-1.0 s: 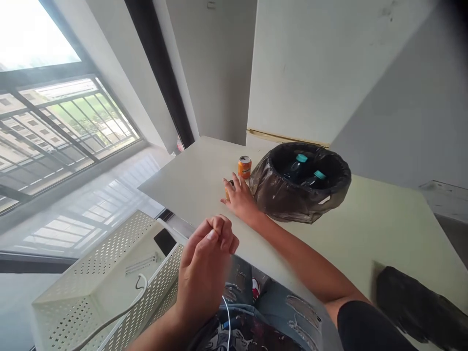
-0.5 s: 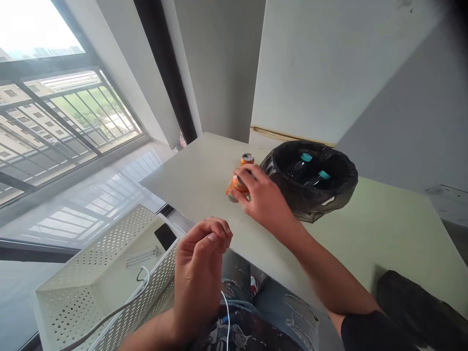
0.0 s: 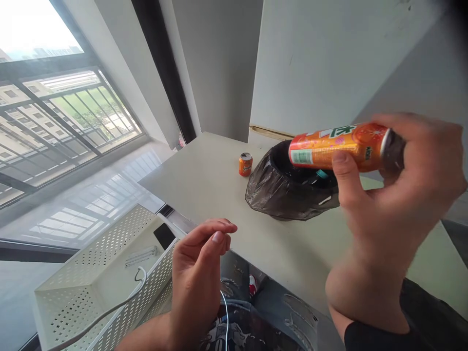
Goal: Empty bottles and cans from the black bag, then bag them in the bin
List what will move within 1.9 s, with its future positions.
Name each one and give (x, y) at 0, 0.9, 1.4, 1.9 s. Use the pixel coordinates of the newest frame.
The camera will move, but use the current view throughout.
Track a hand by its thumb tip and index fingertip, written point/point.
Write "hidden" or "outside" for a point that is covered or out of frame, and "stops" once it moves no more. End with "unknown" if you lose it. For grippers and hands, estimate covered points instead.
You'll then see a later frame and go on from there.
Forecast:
orange drink bottle: (344, 148) hidden hidden (338, 169)
small orange soda can: (246, 165) (246, 165) (246, 165) (233, 156)
left hand: (224, 229)/(227, 230) (226, 215)/(231, 219) (235, 176)/(228, 168) (239, 162)/(231, 157)
right hand: (340, 161)/(354, 113) (303, 166)/(304, 157) (322, 167)/(323, 156) (347, 156)/(341, 147)

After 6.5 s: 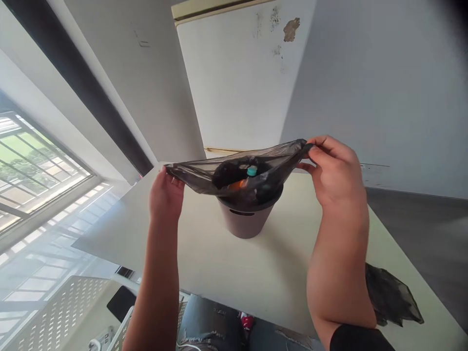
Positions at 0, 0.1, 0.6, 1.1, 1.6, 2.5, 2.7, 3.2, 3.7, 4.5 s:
black trash bag with bottles: (245, 177) (246, 175) (246, 170) (250, 181) (244, 175) (250, 187) (253, 186) (250, 188) (248, 189) (247, 181)
left hand: (167, 168)/(168, 170) (162, 160)/(161, 162) (164, 143)/(166, 149) (195, 188)/(193, 174) (218, 141)/(223, 151) (260, 173)/(259, 173) (257, 170)/(260, 169) (240, 170)/(249, 168) (248, 169)/(239, 183) (233, 159)/(234, 162)
right hand: (305, 149)/(310, 151) (310, 149)/(316, 148) (329, 152)/(341, 144) unknown

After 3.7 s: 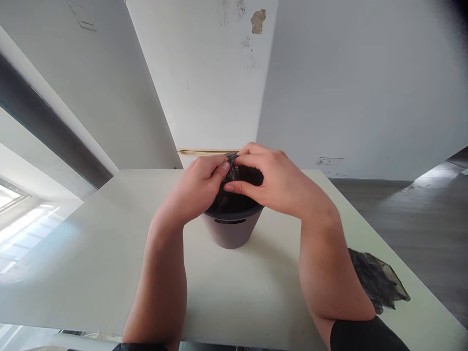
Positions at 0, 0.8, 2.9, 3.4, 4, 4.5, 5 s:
black trash bag with bottles: (231, 190) (229, 181) (325, 248) (338, 249) stops
empty black trash bag: (379, 279) (379, 279) (379, 279) (379, 279) outside outside outside
left hand: (229, 165)/(220, 183) (210, 154)/(211, 158) unknown
right hand: (232, 177)/(234, 181) (239, 172)/(247, 183) (381, 228)/(399, 247) (417, 261)/(427, 265) outside outside outside

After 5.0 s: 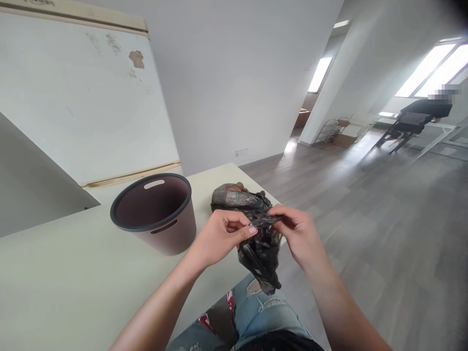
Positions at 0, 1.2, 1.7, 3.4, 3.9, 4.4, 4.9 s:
empty black trash bag: (261, 249) (248, 239) (254, 266) hidden (86, 225) (156, 224) (142, 217)
left hand: (261, 232)/(251, 239) (220, 207)/(222, 225) (211, 332)/(211, 340) unknown
right hand: (270, 219)/(269, 218) (293, 218)/(303, 231) (312, 257)/(306, 250) unknown

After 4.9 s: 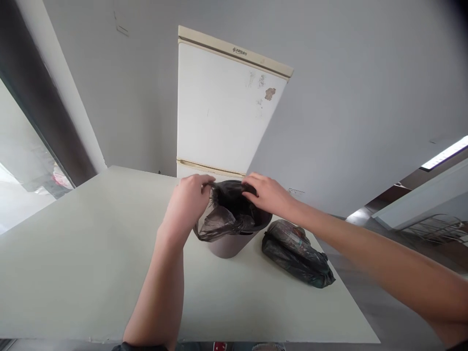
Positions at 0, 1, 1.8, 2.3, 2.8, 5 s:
empty black trash bag: (231, 211) (233, 203) (236, 204) (234, 207) (247, 210) (232, 217)
left hand: (205, 188)/(217, 185) (207, 184)/(216, 182) (209, 215)/(217, 206) (216, 221)/(224, 197) (209, 226)/(220, 206) (208, 261)/(211, 267)
right hand: (244, 195)/(242, 190) (240, 176)/(243, 176) (267, 186)/(263, 179) (249, 194)/(246, 199) (305, 216)/(305, 228) (220, 210)/(222, 206)

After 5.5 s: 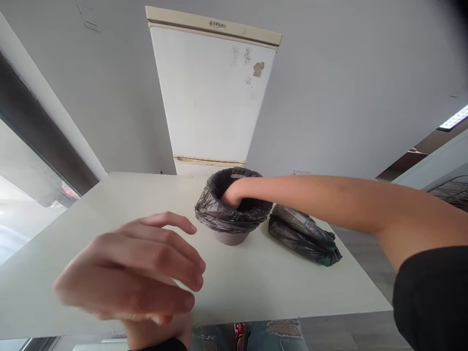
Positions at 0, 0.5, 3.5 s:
empty black trash bag: (234, 204) (235, 200) (264, 177)
mauve plastic waste bin: (232, 227) (232, 227) (265, 197)

